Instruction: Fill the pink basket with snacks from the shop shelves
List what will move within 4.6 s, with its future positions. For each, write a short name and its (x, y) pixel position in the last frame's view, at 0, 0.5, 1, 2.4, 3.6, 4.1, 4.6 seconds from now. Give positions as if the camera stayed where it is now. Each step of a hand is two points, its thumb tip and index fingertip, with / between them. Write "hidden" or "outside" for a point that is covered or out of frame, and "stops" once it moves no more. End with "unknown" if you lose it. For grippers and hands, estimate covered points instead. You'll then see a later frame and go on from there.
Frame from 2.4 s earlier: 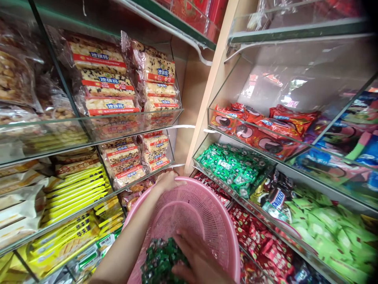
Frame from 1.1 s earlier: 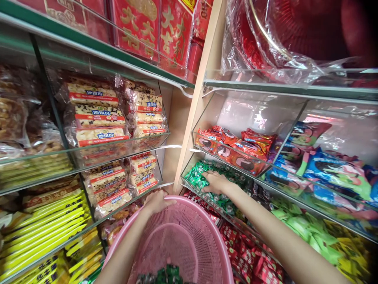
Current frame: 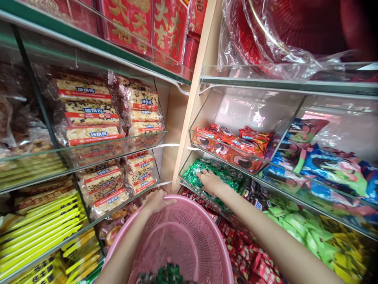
pink plastic basket: (170, 245) (170, 244) (170, 243) (173, 255) (173, 248) (172, 245) (173, 244)
right hand: (204, 188)/(197, 178) (201, 179)/(199, 175) (202, 170)/(201, 165) outside outside outside/(164, 251) (229, 212)/(212, 185)

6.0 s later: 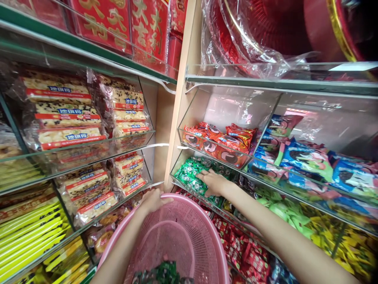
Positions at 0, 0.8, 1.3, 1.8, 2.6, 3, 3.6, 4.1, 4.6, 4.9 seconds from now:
pink plastic basket: (165, 243) (164, 243) (164, 244) (165, 244) (166, 246) (166, 253) (167, 264) (167, 261) (167, 258) (167, 256)
right hand: (209, 199)/(195, 178) (208, 199)/(200, 185) (207, 199)/(202, 185) (207, 195)/(201, 185) (202, 170)/(201, 164) (186, 183)/(184, 180) outside/(146, 280) outside outside outside/(144, 281)

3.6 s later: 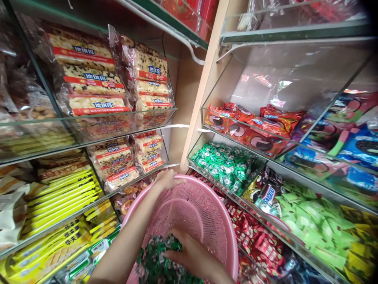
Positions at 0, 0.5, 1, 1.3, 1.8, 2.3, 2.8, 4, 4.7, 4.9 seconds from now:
pink plastic basket: (180, 233) (180, 231) (180, 228) (180, 227) (180, 227) (180, 225) (179, 224) (179, 218) (180, 219) (180, 220)
right hand: (167, 256)/(163, 242) (165, 271)/(160, 253) outside/(157, 248) outside/(160, 242) (170, 283)/(169, 232) (210, 168)/(214, 158) (210, 170)/(210, 161) (206, 171)/(205, 168) (212, 154)/(215, 154) (210, 154)/(215, 155)

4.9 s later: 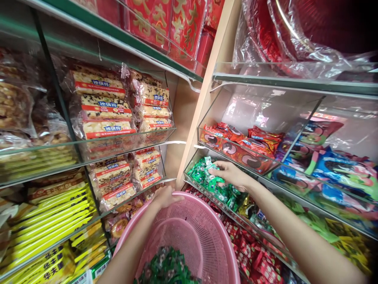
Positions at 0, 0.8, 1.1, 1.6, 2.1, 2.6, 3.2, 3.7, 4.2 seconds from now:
right hand: (207, 170)/(211, 171) outside outside outside outside/(139, 248) outside unknown

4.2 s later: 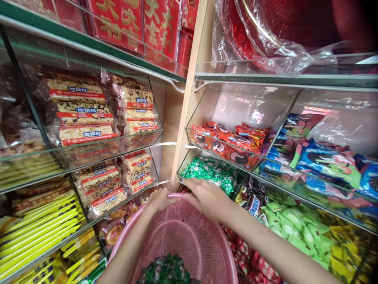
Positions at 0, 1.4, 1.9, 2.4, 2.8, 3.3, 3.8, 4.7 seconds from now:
right hand: (184, 194)/(182, 183) (205, 165)/(207, 158) (211, 168)/(214, 166) unknown

